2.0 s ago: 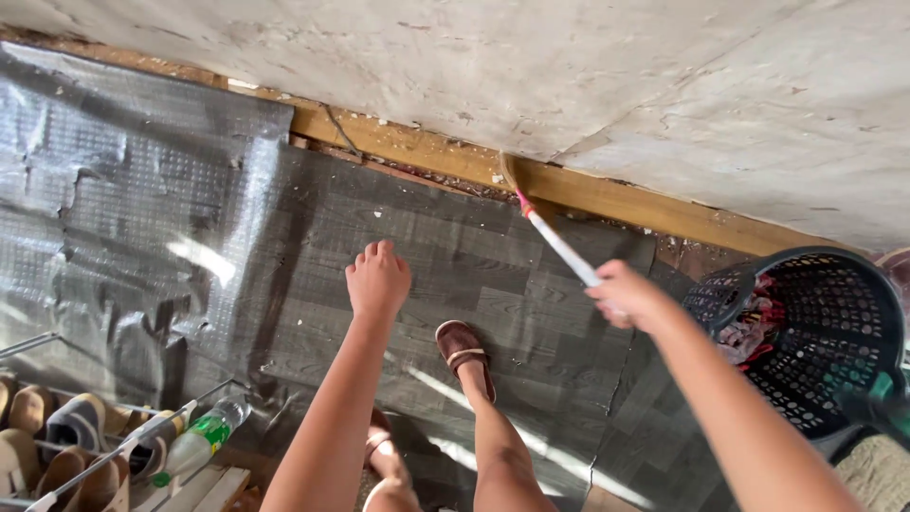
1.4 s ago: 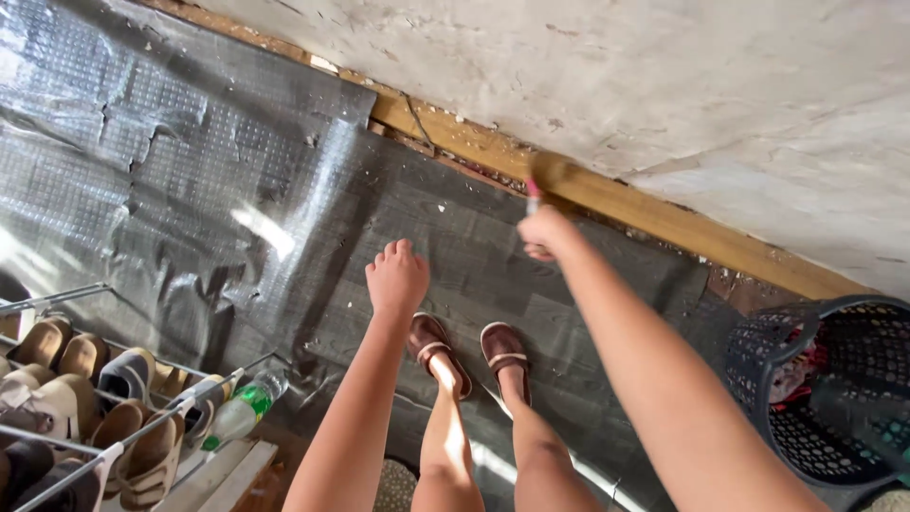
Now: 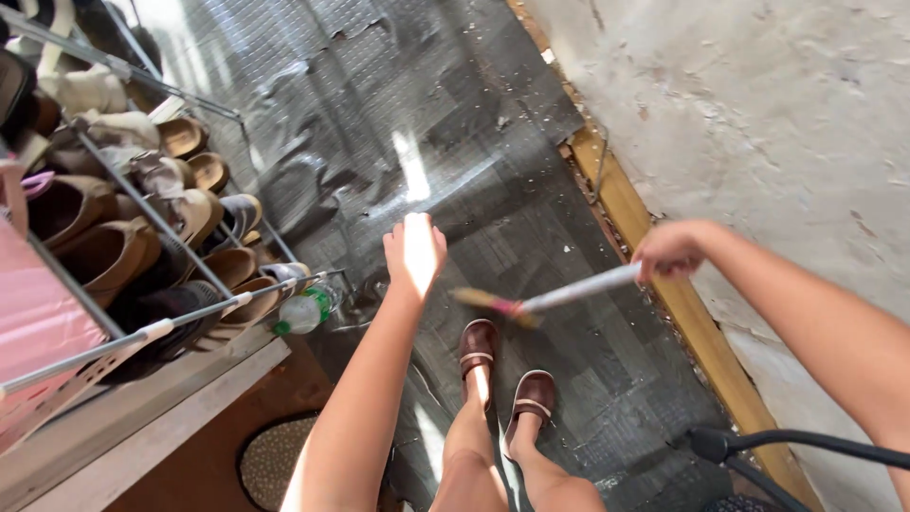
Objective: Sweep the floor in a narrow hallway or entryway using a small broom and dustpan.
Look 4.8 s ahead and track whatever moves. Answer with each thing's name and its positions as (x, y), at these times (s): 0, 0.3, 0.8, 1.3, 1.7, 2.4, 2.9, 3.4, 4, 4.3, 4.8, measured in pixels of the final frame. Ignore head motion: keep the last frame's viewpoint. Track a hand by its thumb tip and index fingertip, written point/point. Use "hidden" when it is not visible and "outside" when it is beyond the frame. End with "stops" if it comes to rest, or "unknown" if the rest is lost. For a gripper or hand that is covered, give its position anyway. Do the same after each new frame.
small broom with white handle: (547, 300) (540, 100) (429, 359) (424, 342) (507, 133) (497, 246) (388, 379) (387, 368) (364, 377) (369, 370) (398, 273)
clear plastic bottle with green label and cap: (306, 310) (306, 310) (306, 310) (306, 310) (306, 310) (306, 310) (306, 310) (309, 326) (257, 416) (257, 411) (284, 351)
left hand: (434, 229)/(427, 224) (407, 248)/(397, 239) (335, 344)/(330, 341) (356, 398)/(347, 395) (371, 394)/(363, 391) (406, 346)/(400, 346) (310, 342)/(285, 336) (303, 326)/(286, 336) (237, 416)/(215, 433) (243, 414)/(219, 432) (280, 356)/(263, 366)
right hand: (644, 282)/(639, 282) (616, 160)/(624, 138) (503, 343)/(499, 341) (526, 328)/(522, 315) (593, 171)/(597, 144) (608, 257)/(606, 238) (461, 363)/(468, 361) (473, 372)/(459, 352) (446, 401)/(440, 385) (441, 384)/(429, 370) (509, 310)/(502, 278)

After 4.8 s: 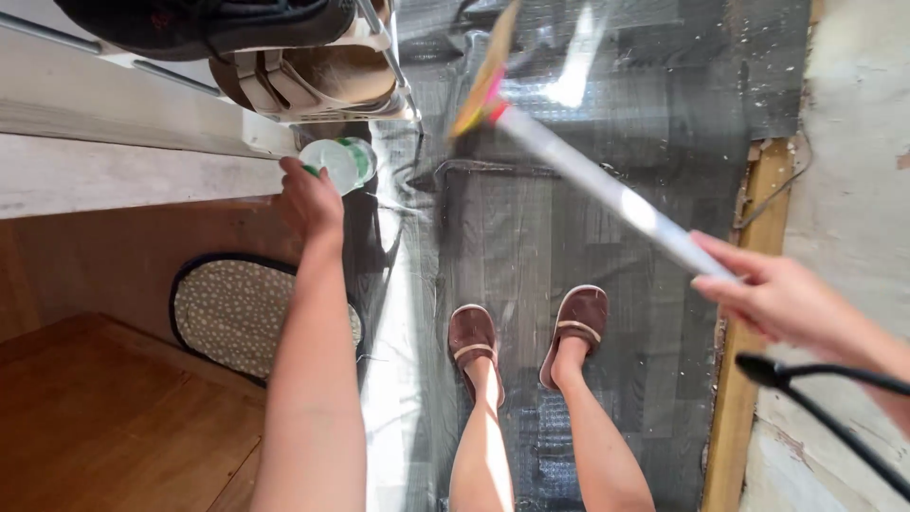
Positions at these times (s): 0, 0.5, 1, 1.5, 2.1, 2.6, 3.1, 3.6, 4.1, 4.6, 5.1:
small broom with white handle: (557, 152) (514, 215) (627, 48) outside outside outside outside outside outside outside outside
clear plastic bottle with green label and cap: (338, 165) (353, 150) (370, 135) (370, 135) (370, 135) hidden hidden hidden hidden hidden hidden
left hand: (328, 170)/(301, 168) (342, 158)/(310, 134) (471, 155)/(452, 155) (652, 37)/(615, 41) outside outside outside outside outside outside outside
right hand: (697, 281)/(697, 238) (641, 285)/(628, 255) (703, 175)/(688, 140) outside outside outside outside outside outside outside outside

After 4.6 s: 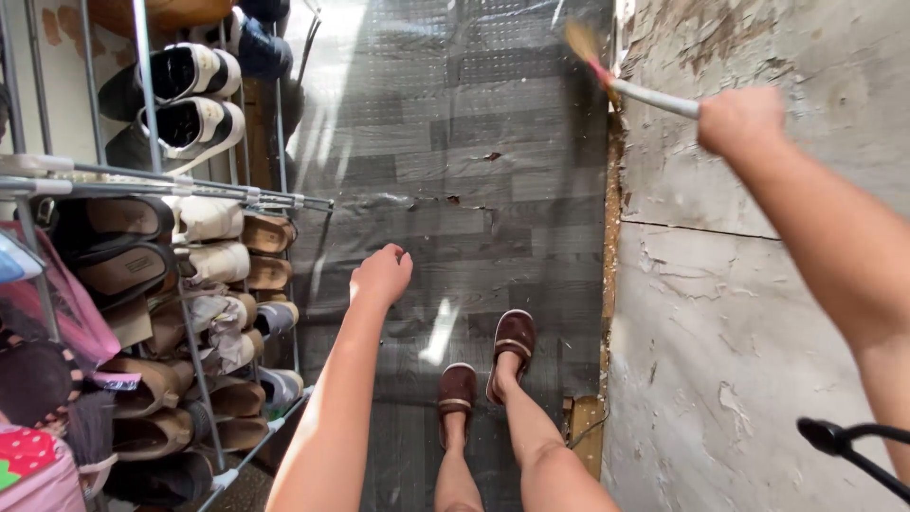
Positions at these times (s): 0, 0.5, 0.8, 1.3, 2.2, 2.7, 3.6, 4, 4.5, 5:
small broom with white handle: (638, 92) (560, 225) (634, 59) (419, 335) (328, 143) (381, 228) (348, 103) outside outside outside
left hand: (408, 256)/(399, 254) (413, 239)/(407, 245) (408, 251)/(402, 258) (343, 263)/(338, 264) (313, 262)/(309, 262) (301, 242)/(299, 245) (357, 185)/(351, 189) (367, 110)/(365, 120) outside outside
right hand: (714, 130)/(715, 131) (643, 196)/(645, 197) (687, 121)/(697, 113) (479, 317)/(483, 314) (427, 147)/(425, 129) (458, 221)/(450, 205) (419, 114)/(421, 103) outside outside outside

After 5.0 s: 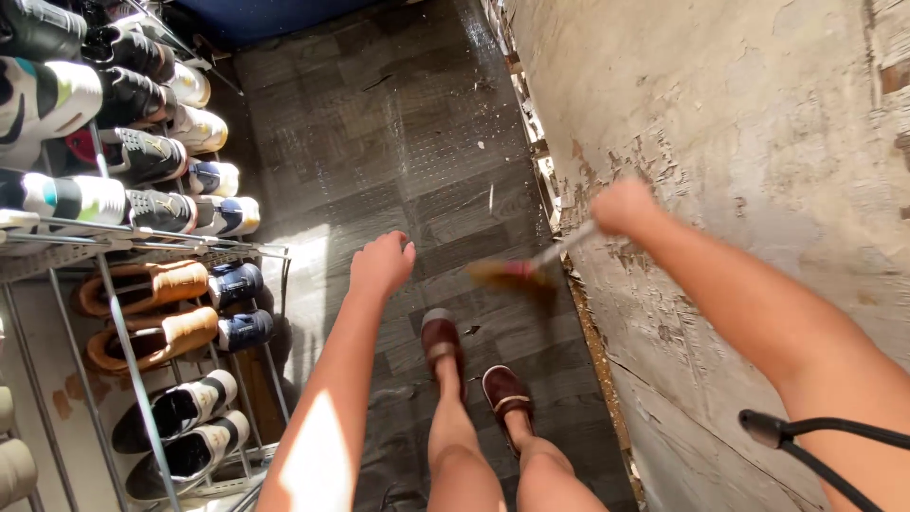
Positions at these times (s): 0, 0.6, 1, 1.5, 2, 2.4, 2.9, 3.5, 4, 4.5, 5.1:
small broom with white handle: (557, 249) (473, 194) (500, 10) (260, 83) (472, 9) (505, 8) outside (519, 104) (527, 271) (535, 301) outside
left hand: (411, 247)/(401, 239) (367, 153)/(359, 152) (314, 111)/(309, 115) (265, 90)/(261, 92) (286, 60)/(282, 64) (311, 22)/(305, 25) (333, 17)/(327, 20) (398, 43)/(400, 43) (454, 142)/(451, 132) (491, 243)/(480, 237) (533, 397)/(529, 381)
right hand: (604, 231)/(617, 227) (555, 163)/(542, 164) (557, 26)/(558, 33) (332, 97)/(331, 96) (532, 25)/(534, 27) outside outside/(586, 3) (573, 166)/(582, 181) (528, 301)/(530, 317) (551, 415)/(545, 422) outside

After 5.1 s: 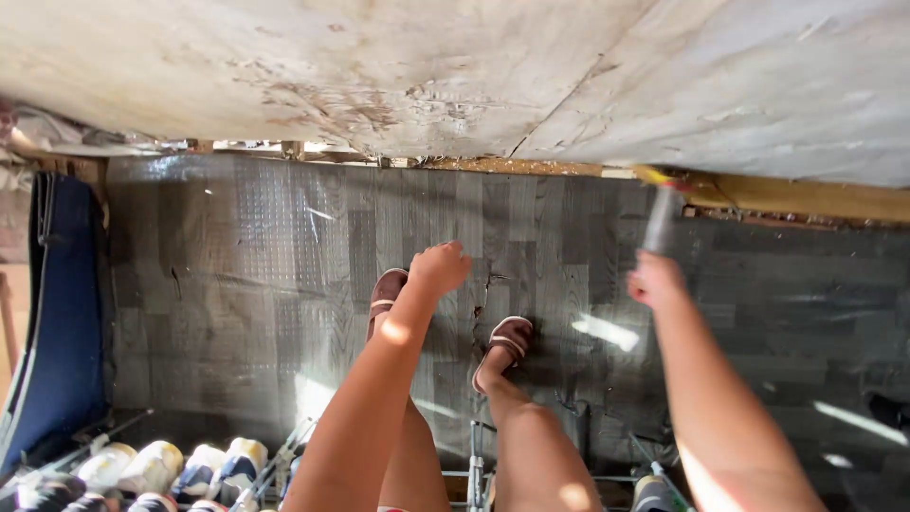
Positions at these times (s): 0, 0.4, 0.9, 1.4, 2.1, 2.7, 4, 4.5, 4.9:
small broom with white handle: (661, 213) (387, 203) (613, 221) (392, 214) (353, 216) (543, 272) (152, 283) (117, 194) (174, 231)
left hand: (467, 259)/(457, 254) (418, 233)/(409, 226) (402, 248)/(396, 243) (370, 243)/(366, 236) (393, 265)/(382, 261) (356, 276)/(357, 283) (162, 398)/(173, 399) (156, 383)/(166, 384) (164, 391)/(176, 392)
right hand: (640, 249)/(640, 257) (451, 262)/(448, 272) (580, 275)/(575, 285) (439, 295)/(434, 292) (407, 268)/(411, 266) (578, 293)/(608, 312) (166, 222)/(166, 220) (107, 135)/(117, 130) (124, 153)/(125, 149)

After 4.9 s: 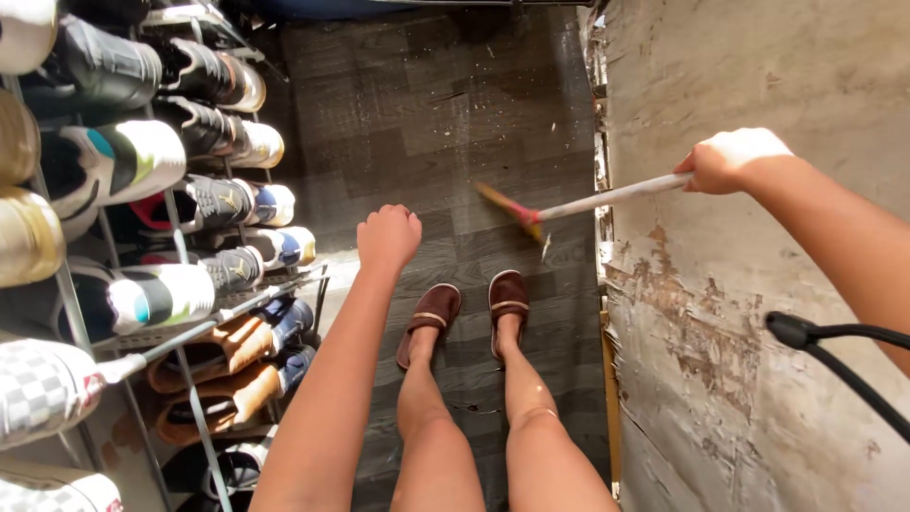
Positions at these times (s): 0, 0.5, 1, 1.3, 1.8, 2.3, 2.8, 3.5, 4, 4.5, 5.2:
small broom with white handle: (586, 203) (444, 147) (558, 84) (455, 73) (546, 123) (638, 68) (605, 143) (584, 247) (581, 354) outside outside
left hand: (412, 217)/(405, 219) (386, 212)/(381, 216) (378, 224)/(374, 231) (385, 194)/(380, 198) (417, 210)/(409, 216) (423, 218)/(415, 225) (479, 206)/(469, 212) (496, 243)/(481, 241) (483, 310)/(470, 303) (562, 454)/(543, 445) outside
right hand: (688, 188)/(680, 169) (547, 152)/(544, 138) (646, 93)/(648, 93) (538, 101)/(535, 99) (656, 171)/(658, 162) (716, 92)/(727, 76) (662, 216)/(658, 227) (637, 321)/(633, 310) (631, 419)/(637, 403) outside outside

